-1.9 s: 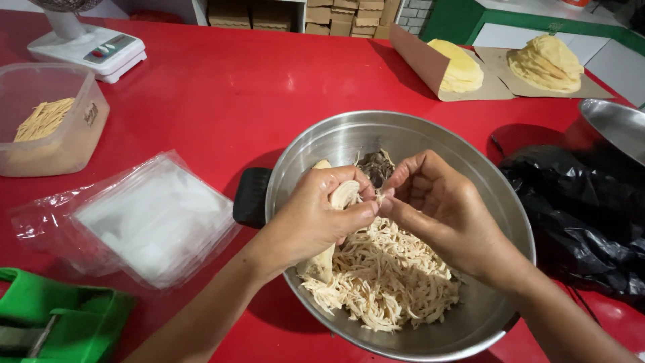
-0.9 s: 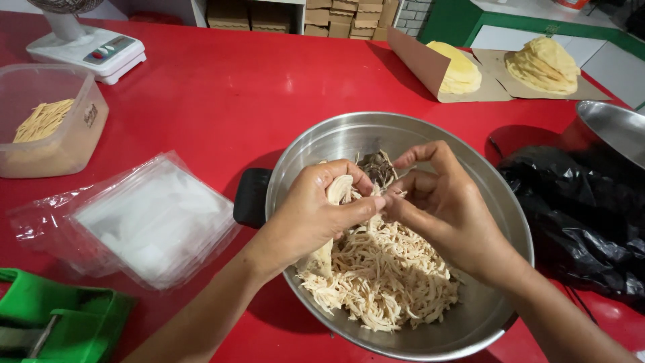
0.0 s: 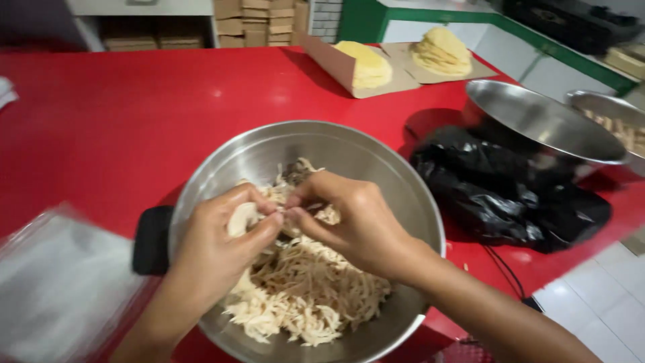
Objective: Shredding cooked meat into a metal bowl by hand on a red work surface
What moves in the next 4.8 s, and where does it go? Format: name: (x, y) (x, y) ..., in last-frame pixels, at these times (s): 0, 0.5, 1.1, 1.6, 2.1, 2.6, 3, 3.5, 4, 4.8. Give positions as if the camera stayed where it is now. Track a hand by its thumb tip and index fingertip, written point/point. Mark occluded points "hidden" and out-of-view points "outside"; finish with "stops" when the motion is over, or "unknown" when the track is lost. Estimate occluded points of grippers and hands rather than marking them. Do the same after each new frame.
cooked chicken breast piece: (242, 224) (230, 221) (243, 225) (243, 229) (240, 225) (248, 213) (247, 214) (241, 211) stops
left hand: (278, 215)/(272, 220) (267, 213)/(262, 221) (260, 216)/(283, 190) (275, 222)/(274, 204) (276, 217)/(274, 225) (291, 204)/(288, 206) (288, 220)/(284, 215) (287, 202)/(281, 200) (295, 207)/(282, 202) (296, 214)/(283, 208)
right hand: (290, 214)/(291, 209) (304, 193)/(303, 177) (280, 224)/(280, 209) (291, 223)/(296, 210) (292, 223)/(296, 210) (297, 197)/(298, 198) (289, 213)/(293, 204) (279, 206)/(274, 195) (294, 200)/(298, 206) (288, 207)/(288, 202)

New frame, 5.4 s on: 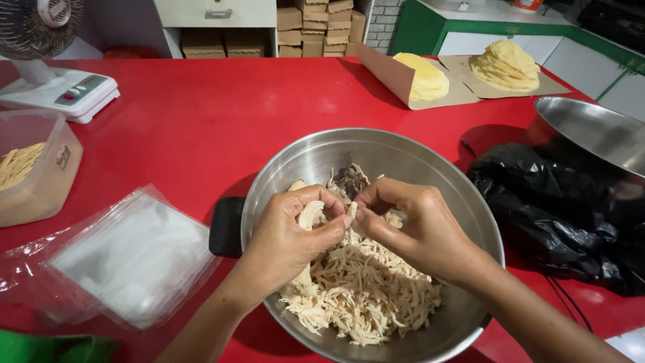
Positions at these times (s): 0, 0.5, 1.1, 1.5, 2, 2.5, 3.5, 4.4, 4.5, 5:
cooked chicken breast piece: (309, 218) (309, 216) (309, 216) (314, 221) (308, 215) (308, 215) (321, 232) (318, 186) (318, 184) (344, 193)
left hand: (362, 219)/(351, 216) (358, 219)/(351, 215) (357, 214)/(352, 209) (362, 227)/(356, 220) (348, 209)/(349, 207) (342, 216)/(341, 220) (312, 173)/(318, 182) (332, 200)/(317, 161) (332, 198)/(314, 154) (350, 218)/(358, 181)
right hand: (357, 215)/(356, 215) (370, 197)/(363, 202) (367, 202)/(360, 207) (361, 219)/(363, 218) (367, 204)/(362, 196) (371, 199)/(378, 203) (336, 268)/(339, 236) (348, 222)/(363, 199) (347, 222)/(363, 201) (367, 197)/(369, 190)

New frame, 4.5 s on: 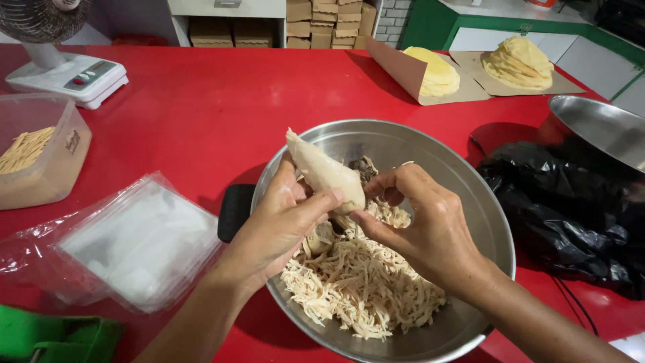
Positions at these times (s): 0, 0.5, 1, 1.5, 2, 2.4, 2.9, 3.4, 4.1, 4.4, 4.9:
cooked chicken breast piece: (328, 176) (354, 187) (356, 199) (318, 204) (322, 205) (328, 206) (324, 203) (327, 206) stops
left hand: (342, 192)/(323, 146) (360, 212)/(368, 174) (362, 216)/(353, 214) (358, 199)/(350, 192) (353, 208)/(350, 201) (357, 216)/(350, 213) (356, 207)/(348, 207) (358, 214)/(355, 210) (359, 215)/(352, 215) (360, 217)/(344, 222) (359, 206)/(336, 222)
right hand: (356, 216)/(373, 195) (377, 191)/(380, 184) (388, 198)/(391, 196) (368, 209)/(373, 205) (371, 199)/(370, 193) (372, 212)/(373, 207) (363, 210)/(361, 201) (373, 200)/(373, 200) (370, 208)/(371, 204) (370, 216)/(376, 211) (366, 208)/(369, 206)

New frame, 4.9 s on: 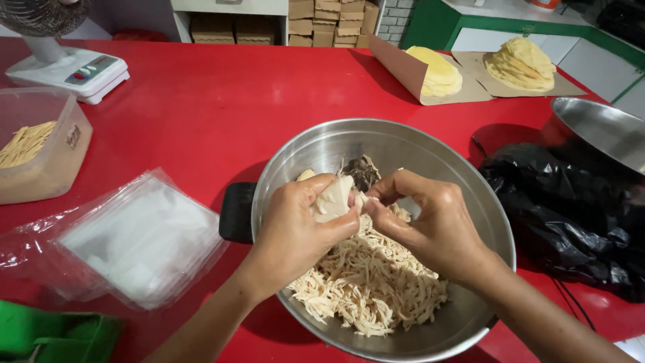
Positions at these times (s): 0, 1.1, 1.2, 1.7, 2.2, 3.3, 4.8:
left hand: (361, 205)/(338, 220) (363, 217)/(347, 220) (366, 218)/(353, 218) (361, 210)/(355, 208) (365, 200)/(359, 199) (366, 210)/(356, 209) (368, 207)/(351, 207)
right hand: (368, 207)/(371, 205) (368, 215)/(371, 209) (370, 215)/(372, 211) (367, 208)/(371, 203) (377, 193)/(363, 197) (373, 212)/(375, 211) (371, 206)/(377, 210)

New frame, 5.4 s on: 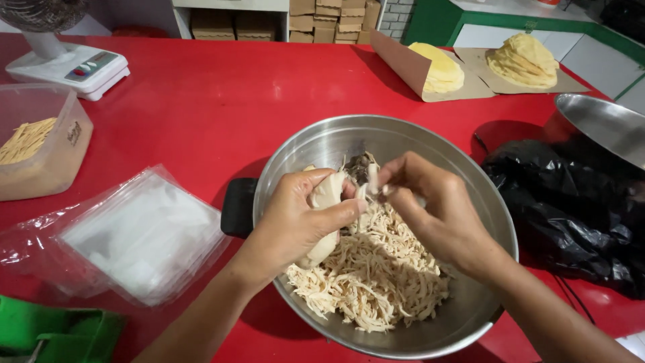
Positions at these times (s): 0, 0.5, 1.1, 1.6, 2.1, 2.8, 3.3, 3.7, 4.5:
cooked chicken breast piece: (324, 208) (326, 204) (334, 233) (338, 237) (327, 216) (336, 212) (344, 219) (354, 213) (319, 202)
left hand: (366, 203)/(355, 204) (360, 202)/(346, 212) (351, 179)/(359, 188) (369, 197)/(350, 214) (342, 190)/(345, 192) (366, 218)/(356, 196) (364, 241)/(354, 200) (367, 236)/(355, 213) (358, 187)/(349, 180)
right hand: (394, 191)/(378, 188) (367, 202)/(365, 188) (349, 224)/(359, 207) (368, 215)/(366, 219) (391, 173)/(391, 171) (373, 200)/(380, 197) (361, 208)/(362, 202) (376, 198)/(385, 191) (387, 186)/(388, 176)

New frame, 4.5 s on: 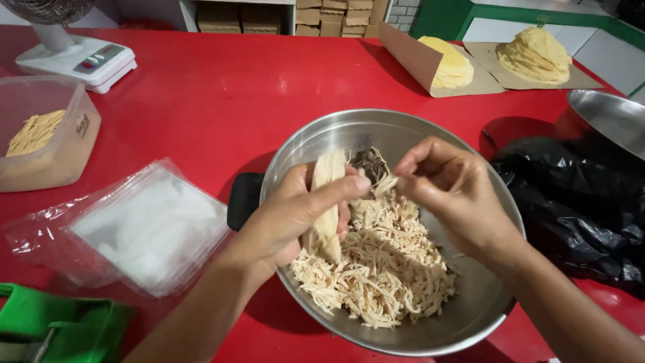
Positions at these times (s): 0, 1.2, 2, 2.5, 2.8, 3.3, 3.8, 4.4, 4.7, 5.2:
cooked chicken breast piece: (328, 200) (348, 201) (357, 222) (341, 194) (334, 197) stops
left hand: (367, 185)/(358, 178) (374, 233)/(366, 201) (366, 250)/(367, 214) (357, 209)/(365, 196) (376, 193)/(367, 195) (374, 207)/(367, 202) (369, 193)/(360, 194) (370, 198)/(364, 198) (374, 198)/(371, 200) (366, 195)/(362, 204)
right hand: (397, 184)/(398, 173) (368, 208)/(365, 168) (369, 213)/(370, 198) (419, 145)/(413, 149) (390, 174)/(380, 168) (380, 200)/(399, 176) (372, 197)/(375, 189) (374, 193)/(376, 192) (399, 173)/(404, 173) (374, 198)/(378, 190)

